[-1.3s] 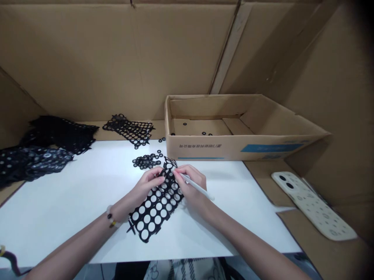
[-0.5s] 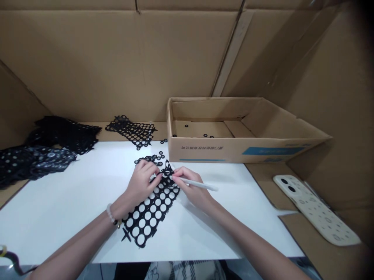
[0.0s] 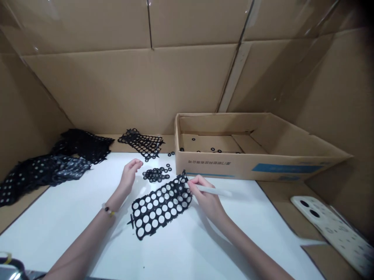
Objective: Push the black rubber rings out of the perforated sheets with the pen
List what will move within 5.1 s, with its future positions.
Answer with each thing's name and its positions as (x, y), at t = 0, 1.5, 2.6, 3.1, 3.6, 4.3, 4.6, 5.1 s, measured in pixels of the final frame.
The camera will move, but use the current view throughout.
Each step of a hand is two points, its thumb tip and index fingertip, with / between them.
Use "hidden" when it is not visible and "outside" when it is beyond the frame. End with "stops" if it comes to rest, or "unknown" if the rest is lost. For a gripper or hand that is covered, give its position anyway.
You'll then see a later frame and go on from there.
white pen: (208, 190) (209, 200) (207, 203) (204, 203) (202, 197) (208, 193) (204, 201) (213, 192)
black rubber sheet with large empty holes: (161, 206) (153, 215) (158, 214) (160, 216) (162, 228) (167, 205) (170, 201) (171, 198)
left hand: (145, 163)/(144, 169) (170, 191)/(162, 193) (173, 190)/(167, 195) (174, 190)/(169, 194) (176, 196)/(172, 198) (155, 175)/(153, 188) (154, 173)/(149, 178) (171, 191)/(171, 183)
right hand: (189, 183)/(193, 191) (185, 190)/(185, 194) (183, 192)/(183, 196) (183, 190)/(184, 195) (180, 191)/(181, 194) (190, 182)/(191, 188) (184, 190)/(185, 195) (188, 186)/(190, 192)

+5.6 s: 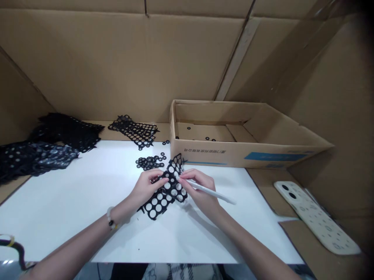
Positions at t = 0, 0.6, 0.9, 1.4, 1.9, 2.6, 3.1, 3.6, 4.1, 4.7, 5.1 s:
white pen: (207, 191) (206, 186) (205, 186) (200, 191) (198, 187) (202, 180) (205, 183) (209, 188) (205, 188) (203, 191) (200, 196)
black rubber sheet with large empty holes: (166, 190) (165, 191) (165, 192) (164, 194) (166, 195) (164, 193) (163, 195) (161, 188) (161, 196) (161, 196) (163, 199)
left hand: (169, 178)/(167, 182) (168, 177)/(167, 183) (168, 178)/(168, 180) (170, 181)/(168, 183) (166, 181)/(168, 181) (146, 157)/(143, 162) (159, 171)/(160, 170) (165, 172)/(161, 174) (169, 179)/(164, 181) (167, 178)/(162, 182) (168, 181)/(163, 184)

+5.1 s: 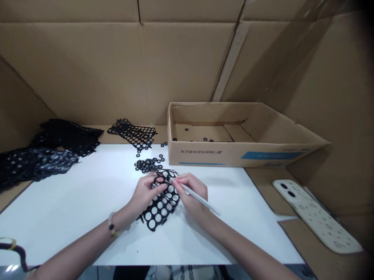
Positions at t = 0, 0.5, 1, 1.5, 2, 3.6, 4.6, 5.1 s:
white pen: (196, 197) (194, 195) (194, 203) (195, 188) (201, 183) (222, 213) (199, 204) (189, 201)
black rubber sheet with large empty holes: (160, 201) (161, 205) (157, 201) (159, 195) (160, 194) (132, 130) stops
left hand: (165, 183)/(161, 186) (168, 189)/(169, 187) (160, 181)/(159, 181) (142, 160)/(139, 166) (157, 189)/(160, 177) (135, 147)/(141, 143) (139, 140)/(142, 139) (141, 142)/(146, 137)
right hand: (177, 182)/(177, 188) (173, 184)/(174, 190) (172, 188)/(171, 192) (178, 179)/(180, 185) (179, 178)/(182, 182) (213, 207)/(209, 202) (137, 151)/(138, 147) (152, 144)/(154, 141)

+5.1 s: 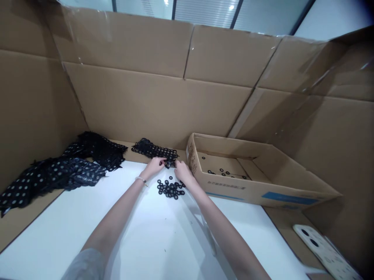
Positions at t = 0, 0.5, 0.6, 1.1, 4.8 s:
left hand: (163, 163)/(167, 160) (161, 163)/(164, 162) (161, 163)/(164, 163) (173, 174)/(171, 173) (116, 148)/(118, 146)
right hand: (173, 167)/(175, 165) (172, 150)/(175, 148) (174, 149)/(178, 147) (172, 168)/(176, 165) unknown

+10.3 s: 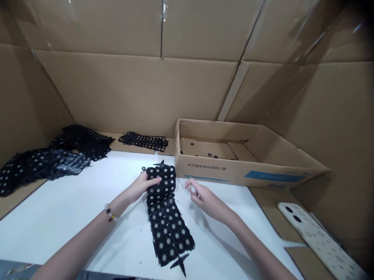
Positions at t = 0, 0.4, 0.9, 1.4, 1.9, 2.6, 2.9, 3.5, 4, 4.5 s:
white pen: (193, 191) (222, 191) (229, 192) (217, 196) (201, 203) (192, 216) (188, 207) (199, 208) (200, 208) (198, 206)
black rubber sheet filled with rings: (165, 212) (166, 211) (119, 220) (148, 207) (150, 206) (125, 219) (139, 217) (144, 210) stops
left hand: (162, 179)/(163, 175) (163, 179)/(161, 174) (132, 194)/(129, 187) (173, 190)/(173, 192) (173, 192)/(170, 193) (108, 217)/(115, 211) (163, 198)/(163, 191) (170, 188)/(167, 193) (171, 191)/(169, 194) (170, 191)/(168, 193)
right hand: (193, 195)/(186, 191) (204, 186)/(199, 169) (214, 179)/(208, 183) (199, 188)/(192, 186) (182, 200)/(192, 198) (171, 212)/(181, 210) (172, 204)/(179, 203) (182, 196)/(179, 191) (183, 196)/(179, 197) (183, 195)/(179, 197)

